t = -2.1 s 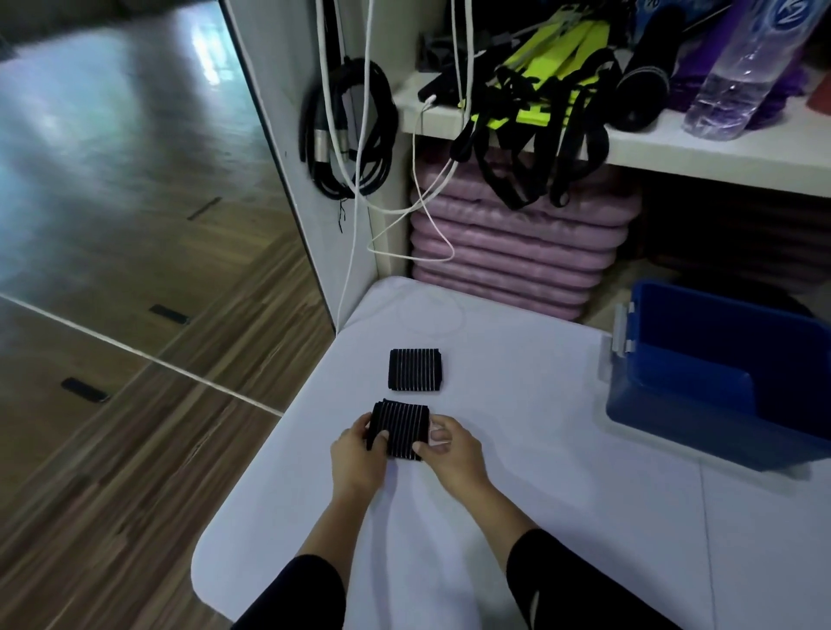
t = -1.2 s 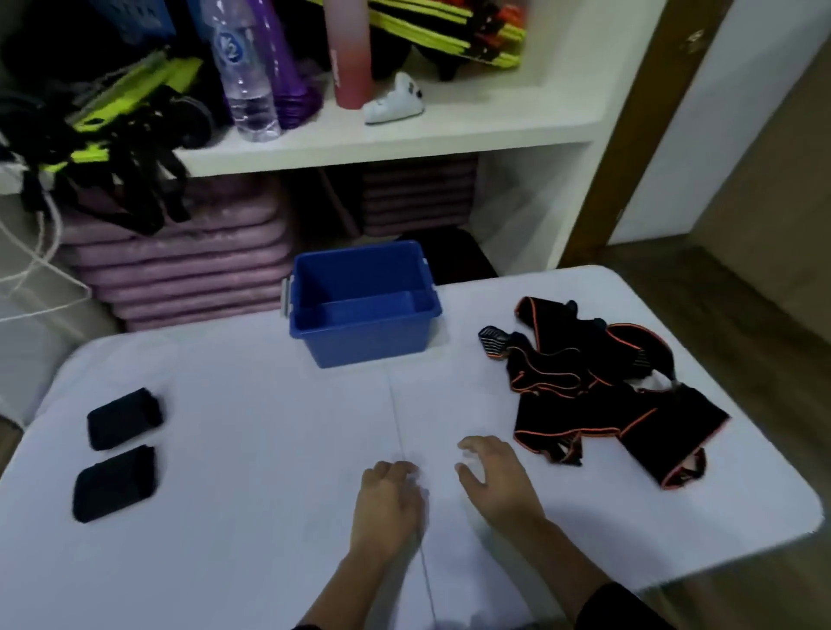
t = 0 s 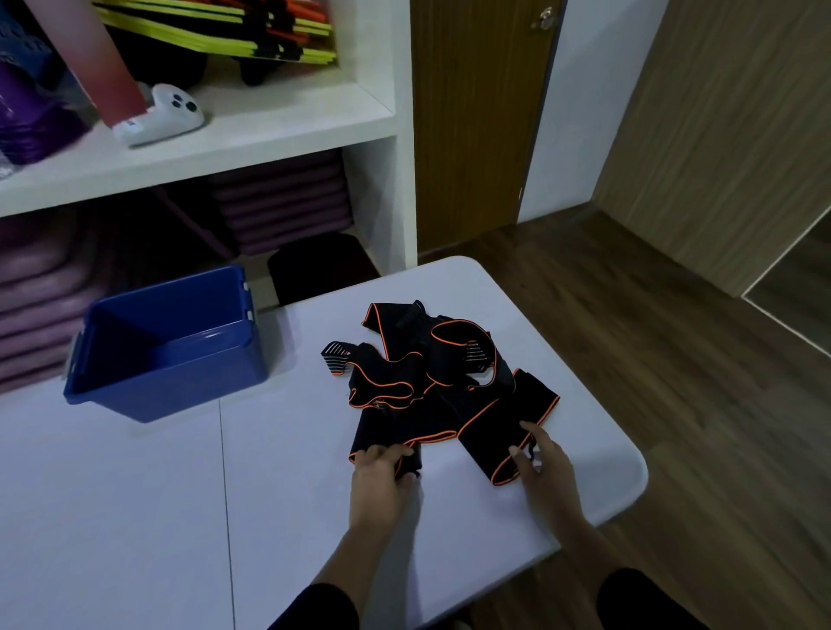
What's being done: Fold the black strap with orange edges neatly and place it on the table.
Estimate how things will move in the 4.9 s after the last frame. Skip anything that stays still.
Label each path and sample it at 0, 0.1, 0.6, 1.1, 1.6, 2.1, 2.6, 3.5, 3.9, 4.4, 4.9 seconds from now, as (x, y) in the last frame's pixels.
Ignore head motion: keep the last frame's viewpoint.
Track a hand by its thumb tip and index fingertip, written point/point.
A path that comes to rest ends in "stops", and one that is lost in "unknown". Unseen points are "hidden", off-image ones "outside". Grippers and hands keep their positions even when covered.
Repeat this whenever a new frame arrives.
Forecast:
black strap with orange edges: (457, 426) (458, 427) (464, 418) (463, 376) (440, 332) (406, 334) (407, 318) (224, 347) (46, 382) outside outside
left hand: (409, 475)/(411, 447) (409, 479)/(416, 453) (408, 450)/(421, 430) (423, 329)/(432, 312) (406, 216)/(413, 188) (376, 207)/(390, 156) (351, 193)/(358, 158) (95, 172)/(70, 153) outside outside outside
right hand: (514, 449)/(520, 425) (513, 451)/(518, 425) (536, 420)/(533, 397) (506, 283)/(498, 263) (422, 193)/(415, 177) (395, 202)/(385, 158) (395, 178)/(372, 126) (141, 164)/(126, 141) outside outside outside

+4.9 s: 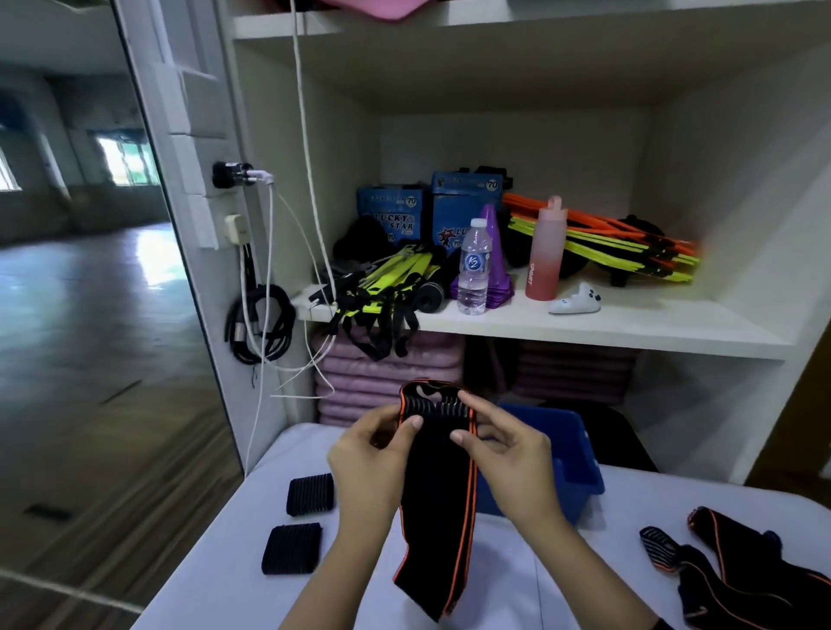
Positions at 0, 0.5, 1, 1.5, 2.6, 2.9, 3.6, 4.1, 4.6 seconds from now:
black strap with orange edges: (436, 500) (389, 555) (386, 545) (392, 550) stops
left hand: (415, 418)/(413, 408) (382, 468)/(377, 468) (365, 475)/(368, 472) (365, 504)/(363, 485) (367, 609)/(356, 595) outside/(366, 621) outside/(391, 625) outside/(399, 614) outside/(396, 610)
right hand: (454, 436)/(461, 391) (413, 485)/(405, 460) (400, 474)/(397, 454) (412, 499)/(424, 468) (411, 611)/(419, 572) (409, 615)/(412, 584) outside/(403, 627) outside/(402, 624) (410, 629)/(410, 625)

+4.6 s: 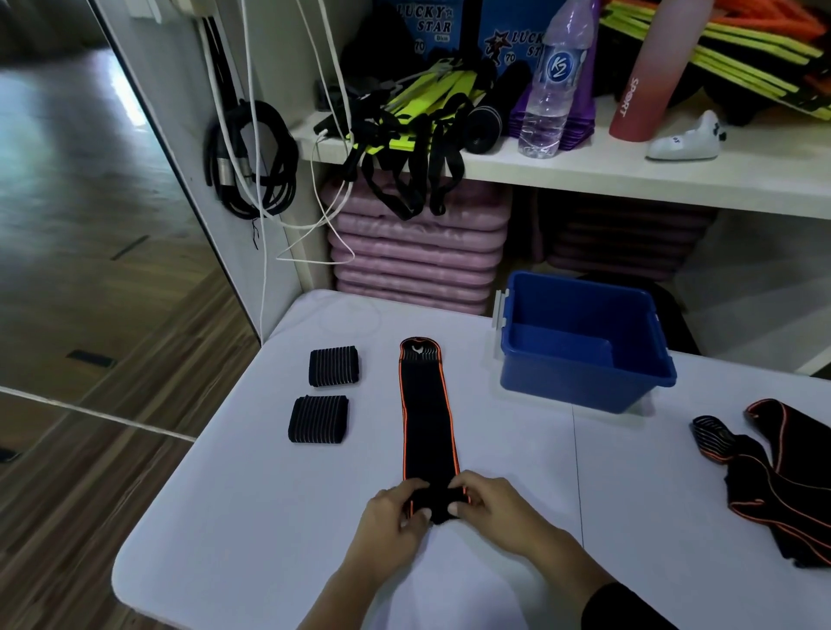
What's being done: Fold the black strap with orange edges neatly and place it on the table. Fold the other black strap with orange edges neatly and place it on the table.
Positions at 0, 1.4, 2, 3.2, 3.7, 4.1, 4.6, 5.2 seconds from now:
black strap with orange edges: (427, 433) (427, 456) (428, 470) (425, 446) (401, 368) stops
left hand: (426, 509)/(432, 484) (432, 508)/(431, 490) (420, 493)/(425, 482) (407, 445)/(407, 446) (388, 370)/(381, 348) (392, 372)/(382, 347) (460, 475)/(461, 462) (764, 537)/(765, 526)
right hand: (448, 504)/(447, 499) (444, 495)/(437, 479) (445, 487)/(436, 479) (440, 448)/(436, 422) (408, 370)/(420, 345) (414, 378)/(419, 347) (516, 490)/(518, 469) outside

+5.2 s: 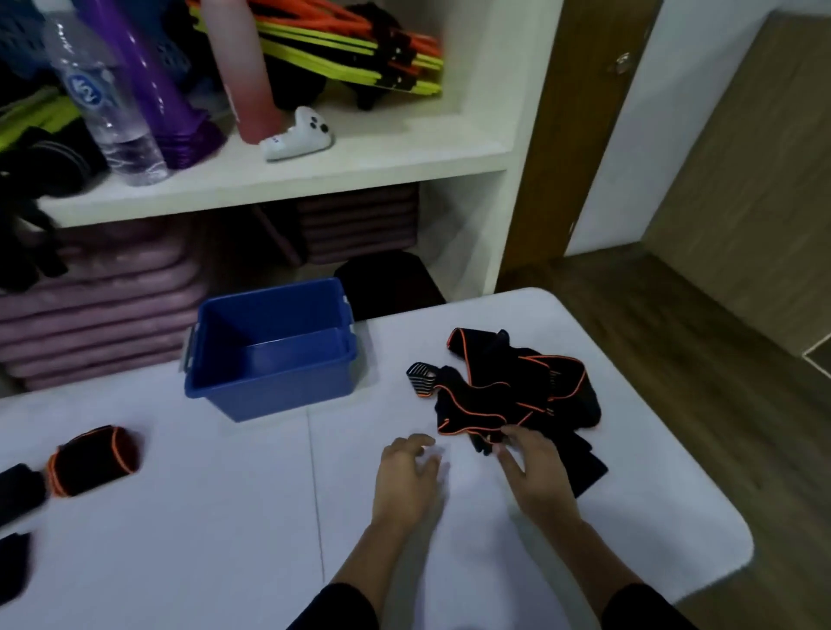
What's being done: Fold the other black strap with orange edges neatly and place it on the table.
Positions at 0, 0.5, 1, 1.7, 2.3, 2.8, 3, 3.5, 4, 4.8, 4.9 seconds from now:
black strap with orange edges: (473, 403) (473, 403) (468, 404) (495, 369) (505, 356) (502, 365) (504, 369) (512, 375) (520, 355) (512, 348) (513, 342)
left hand: (432, 455)/(436, 444) (422, 384)/(413, 373) (418, 378)/(416, 372) (467, 318)/(459, 298) (517, 271)/(504, 264) (503, 259)/(498, 264) (500, 255)/(493, 264) (509, 257)/(510, 274) (542, 290)/(527, 235) (502, 245)/(496, 212) (502, 231)/(496, 198)
right hand: (496, 448)/(499, 440) (488, 455)/(484, 431) (486, 444)/(478, 422) (540, 333)/(530, 323) (549, 296)/(550, 280) (530, 295)/(531, 277) (530, 300)/(531, 275) (524, 288)/(534, 259) (537, 242)/(539, 227) (531, 246)/(527, 223) (534, 234)/(528, 214)

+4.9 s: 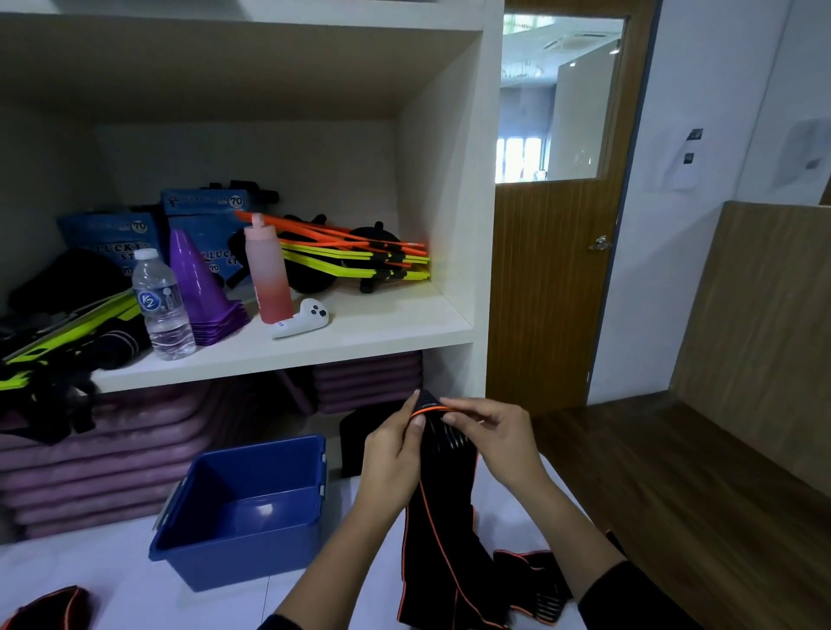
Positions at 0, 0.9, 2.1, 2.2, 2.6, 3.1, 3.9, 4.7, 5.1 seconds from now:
black strap with orange edges: (441, 520) (421, 457) (427, 452) (428, 455) (403, 469) (345, 474) (251, 593) (228, 526) (229, 512)
loose black striped strap: hidden hidden (470, 566) (470, 566) (443, 559) (417, 561) outside (377, 575) (402, 605)
left hand: (419, 414)/(419, 384) (389, 335)/(398, 327) (401, 395)/(392, 369) (400, 391)/(398, 361) (374, 387)/(379, 377) (329, 417)/(326, 387) (248, 507)/(240, 462) (225, 430)/(227, 391) (225, 421)/(224, 374)
right hand: (446, 417)/(441, 399) (426, 341)/(429, 325) (428, 377)/(439, 336) (427, 374)/(437, 337) (417, 388)/(426, 345) (365, 412)/(379, 369) (299, 505)/(313, 467) (301, 609)/(324, 532) (358, 609)/(359, 545)

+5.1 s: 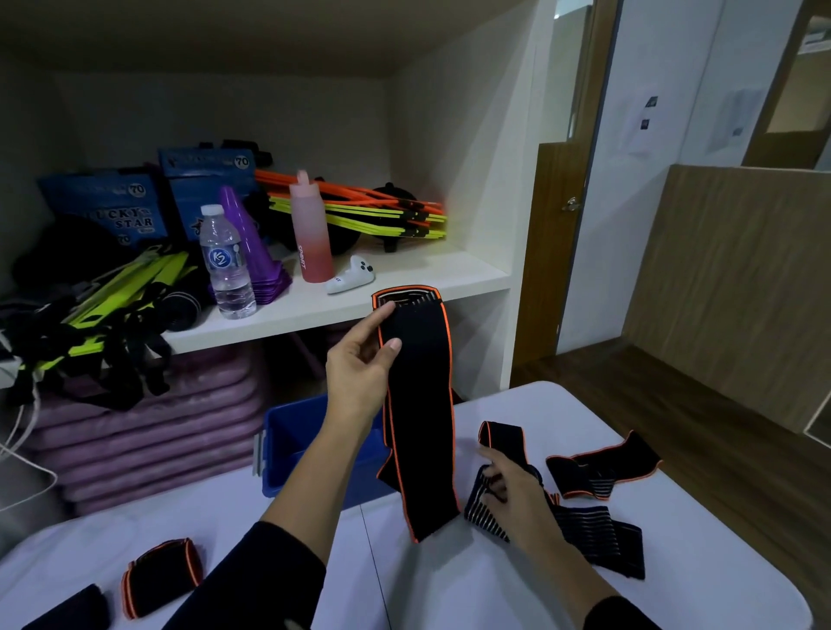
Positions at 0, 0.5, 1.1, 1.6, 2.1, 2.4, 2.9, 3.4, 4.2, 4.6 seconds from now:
black strap with orange edges: (419, 413) (432, 435) (390, 543) (401, 600) (408, 600) (405, 615) (409, 615) (407, 613) (404, 620) (404, 629)
left hand: (398, 342)/(393, 301) (415, 369)/(417, 328) (379, 422)/(384, 378) (384, 554)/(403, 500) (406, 536)/(406, 490) (375, 578)/(377, 547) outside/(368, 603) outside outside outside
right hand: (485, 497)/(475, 450) (457, 361)/(452, 343) (424, 419)/(421, 405) (430, 536)/(430, 524) (438, 525)/(449, 495) (428, 578)/(440, 545) outside/(446, 590) outside/(422, 619) outside outside

